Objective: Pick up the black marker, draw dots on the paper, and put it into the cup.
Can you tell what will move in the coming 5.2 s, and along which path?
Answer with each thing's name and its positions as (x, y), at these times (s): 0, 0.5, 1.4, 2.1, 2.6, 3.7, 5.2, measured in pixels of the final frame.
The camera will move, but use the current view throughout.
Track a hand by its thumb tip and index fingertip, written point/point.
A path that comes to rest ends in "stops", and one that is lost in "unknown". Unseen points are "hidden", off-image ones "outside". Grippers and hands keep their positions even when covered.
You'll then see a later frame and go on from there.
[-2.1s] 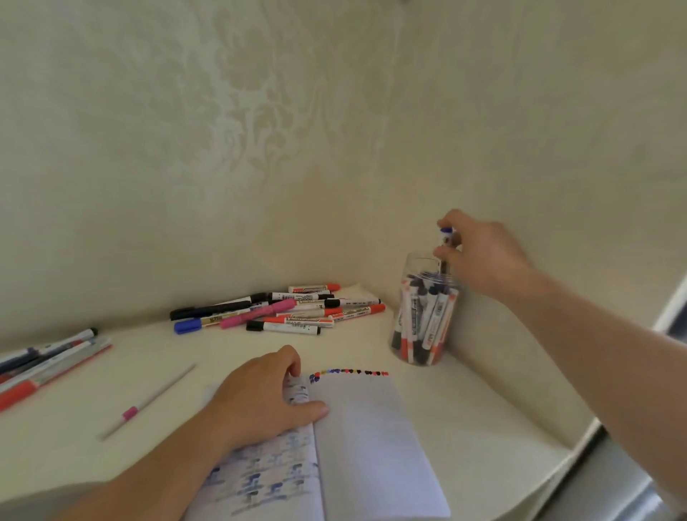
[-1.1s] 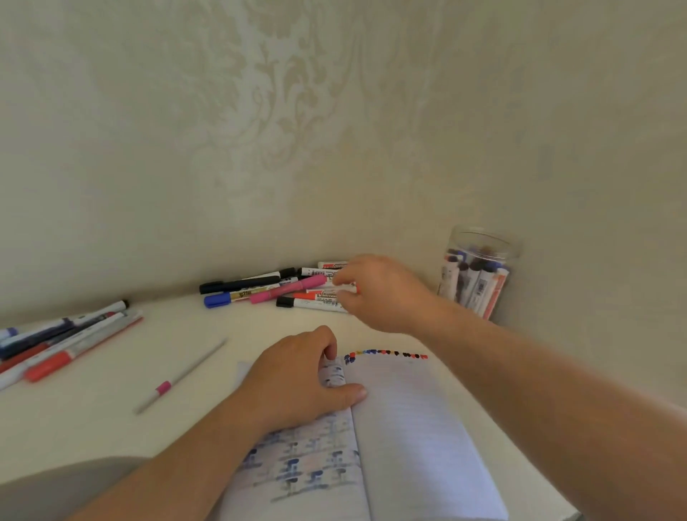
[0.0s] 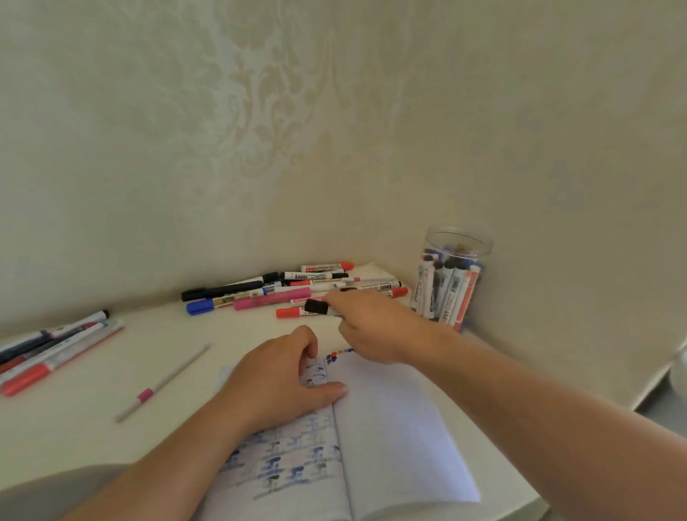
white marker with black cap: (335, 310) (341, 361) (383, 327) (380, 330) (381, 329) (380, 322) (357, 322)
left hand: (347, 388)/(313, 361) (342, 372)/(317, 364) (340, 378)/(360, 368) (336, 381)/(357, 368) (336, 381)/(357, 369) (316, 352)/(311, 346) (323, 347)/(308, 327)
right hand: (347, 318)/(334, 318) (324, 364)/(330, 352) (351, 338)/(359, 337) (355, 346)/(365, 350) (354, 346)/(368, 350) (378, 320)/(369, 321) (368, 311)/(378, 308)

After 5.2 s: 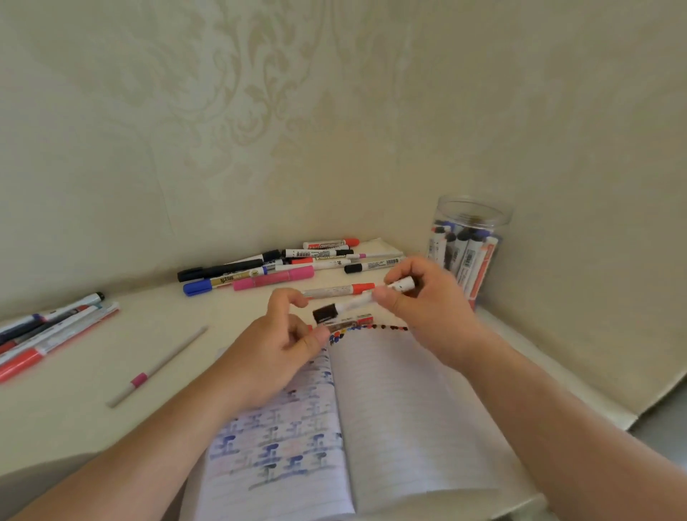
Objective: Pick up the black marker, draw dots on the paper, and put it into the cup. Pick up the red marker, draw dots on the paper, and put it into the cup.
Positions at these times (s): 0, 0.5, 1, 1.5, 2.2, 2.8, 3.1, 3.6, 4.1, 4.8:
white marker with black cap: (364, 300) (495, 181) hidden hidden hidden hidden hidden hidden hidden hidden
white marker with red cap: (346, 323) (346, 323) (346, 323) (338, 335) (369, 313) (399, 292) (436, 270) (401, 306) (392, 309) (393, 309)
left hand: (327, 326)/(311, 306) (356, 373)/(326, 336) (356, 372)/(328, 336) (351, 370)/(306, 366) (336, 337)/(321, 346) (328, 349)/(325, 348) (344, 371)/(364, 342) (351, 367)/(364, 341) stops
right hand: (376, 288)/(386, 284) (504, 154)/(505, 138) (440, 210)/(478, 251) (319, 318)/(327, 323) (331, 344)/(338, 338) (401, 311)/(392, 303) (399, 272)/(406, 256) (366, 314)/(379, 318) (365, 321)/(377, 325) (367, 322)/(378, 323)

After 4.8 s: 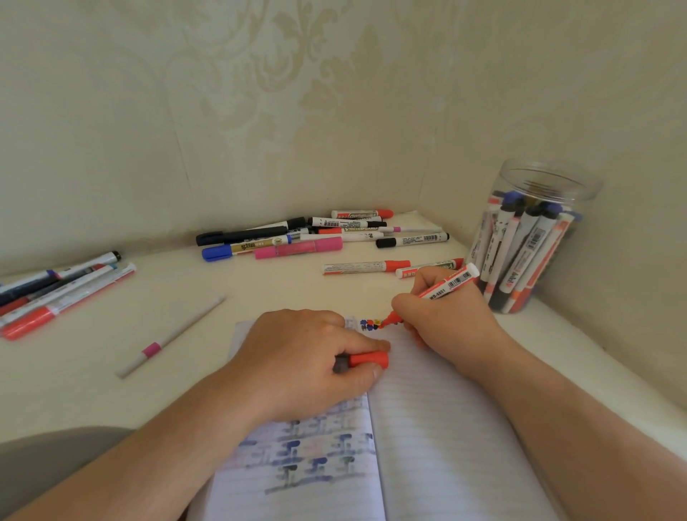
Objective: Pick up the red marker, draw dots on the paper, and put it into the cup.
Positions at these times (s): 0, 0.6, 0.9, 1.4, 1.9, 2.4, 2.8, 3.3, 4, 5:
white marker with red cap: (433, 293) (437, 289) (432, 281) (395, 299) (379, 294) (653, 96) hidden hidden hidden hidden
white marker with red cap: (366, 267) (366, 267) (366, 267) (366, 267) (366, 267) (366, 267) (366, 267) (366, 267) (353, 210) (406, 306)
left hand: (381, 357)/(397, 331) (381, 347)/(387, 338) (345, 304)/(344, 311) (351, 314)/(354, 313) (340, 297)/(340, 309) (386, 361)/(358, 319) (386, 359)/(354, 318) (383, 360)/(352, 316) (377, 358)/(340, 329) (374, 337)/(365, 307)
right hand: (400, 306)/(414, 309) (401, 297)/(421, 304) (430, 275)/(411, 276) (406, 286)/(408, 292) (392, 283)/(389, 302) (678, 81)/outside (536, 158)/(526, 175) (506, 199)/(540, 209) (358, 224)/(366, 233) (377, 299)/(403, 305)

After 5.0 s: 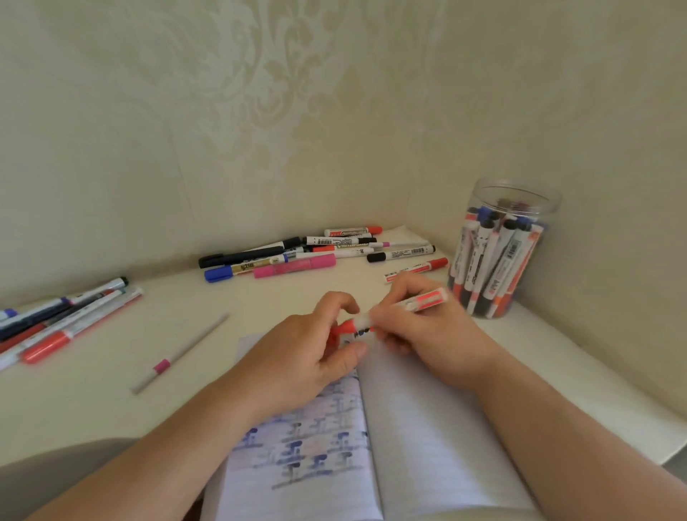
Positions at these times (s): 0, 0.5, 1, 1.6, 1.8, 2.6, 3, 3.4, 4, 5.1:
white marker with red cap: (391, 313) (428, 298) (421, 300) (422, 299) (420, 301) (407, 291) (394, 300) (370, 306) (391, 267) hidden
left hand: (366, 343)/(356, 316) (382, 362)/(390, 337) (381, 355)/(388, 333) (381, 356)/(388, 335) (381, 356)/(388, 334) (333, 317)/(332, 298) (340, 321)/(339, 301) (331, 304)/(343, 301) (351, 307)/(328, 291) (389, 367)/(364, 325)
right hand: (367, 308)/(390, 313) (395, 309)/(408, 310) (392, 313)/(408, 317) (392, 311)/(406, 316) (391, 315)/(407, 318) (414, 279)/(396, 283) (406, 290)/(402, 294) (386, 309)/(379, 299) (402, 261)/(413, 263) (480, 199)/(509, 196)

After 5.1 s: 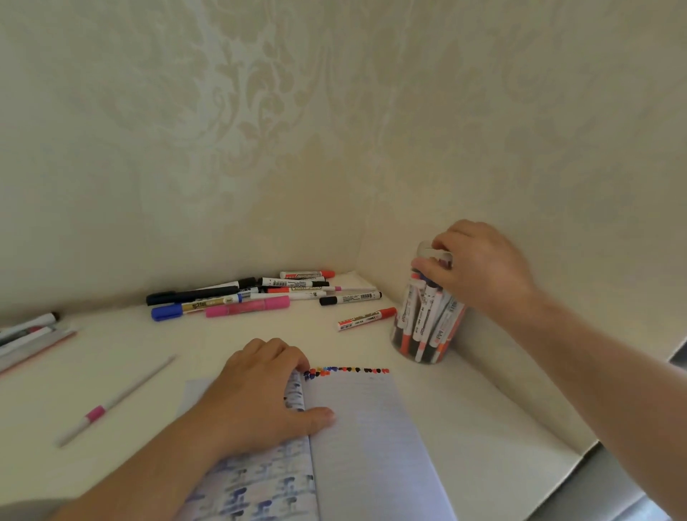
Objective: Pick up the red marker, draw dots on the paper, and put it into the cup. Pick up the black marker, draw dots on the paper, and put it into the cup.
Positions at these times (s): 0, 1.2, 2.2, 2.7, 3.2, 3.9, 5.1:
white marker with red cap: (367, 319) (356, 315) (344, 363) (397, 323) (374, 345) (373, 346) (380, 337)
left hand: (336, 409)/(315, 367) (333, 404)/(309, 327) (321, 378)/(329, 372) (333, 404)/(335, 373) (332, 404)/(338, 373) (333, 401)/(342, 372) (281, 359)/(288, 338)
right hand: (418, 258)/(441, 257) (344, 313)/(351, 308) (317, 357)/(340, 367) (375, 305)/(373, 320) (349, 353)/(364, 358) (350, 354)/(367, 359) (349, 336)/(364, 337)

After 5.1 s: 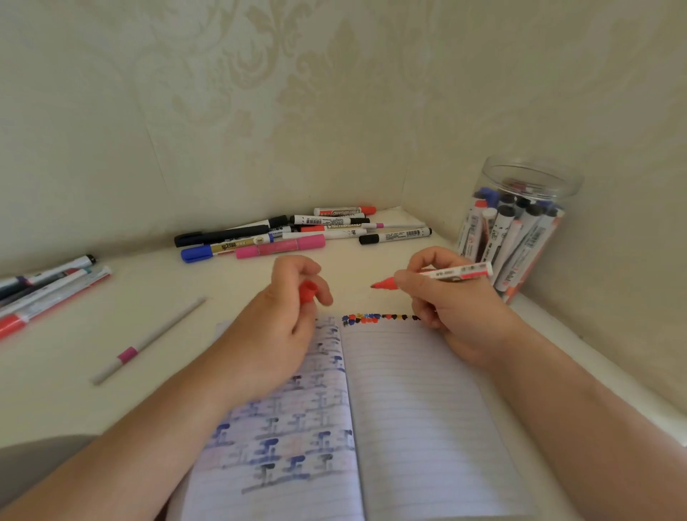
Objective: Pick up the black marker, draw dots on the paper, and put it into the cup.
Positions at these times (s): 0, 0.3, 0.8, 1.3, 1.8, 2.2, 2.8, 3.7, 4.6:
white marker with red cap: (435, 276) (405, 287) (380, 292) (366, 298) (367, 301) (605, 126) (561, 143) hidden hidden
white marker with black cap: (395, 235) (395, 235) (395, 235) (395, 235) (395, 235) (395, 235) (395, 235) (395, 235) (377, 248)
left hand: (314, 303)/(320, 279) (320, 301)/(333, 278) (322, 298)/(334, 293) (324, 299)/(332, 293) (329, 304)/(333, 292) (373, 359)/(352, 304) (375, 356)/(351, 296) (373, 356)/(352, 297) (372, 354)/(351, 291)
right hand: (394, 277)/(412, 278) (422, 276)/(389, 279) (387, 291)/(383, 289) (381, 295)/(380, 299) (375, 289)/(385, 306) (626, 93)/outside (566, 108)/(589, 76) (500, 179)/(542, 207) (370, 248)/(371, 243)

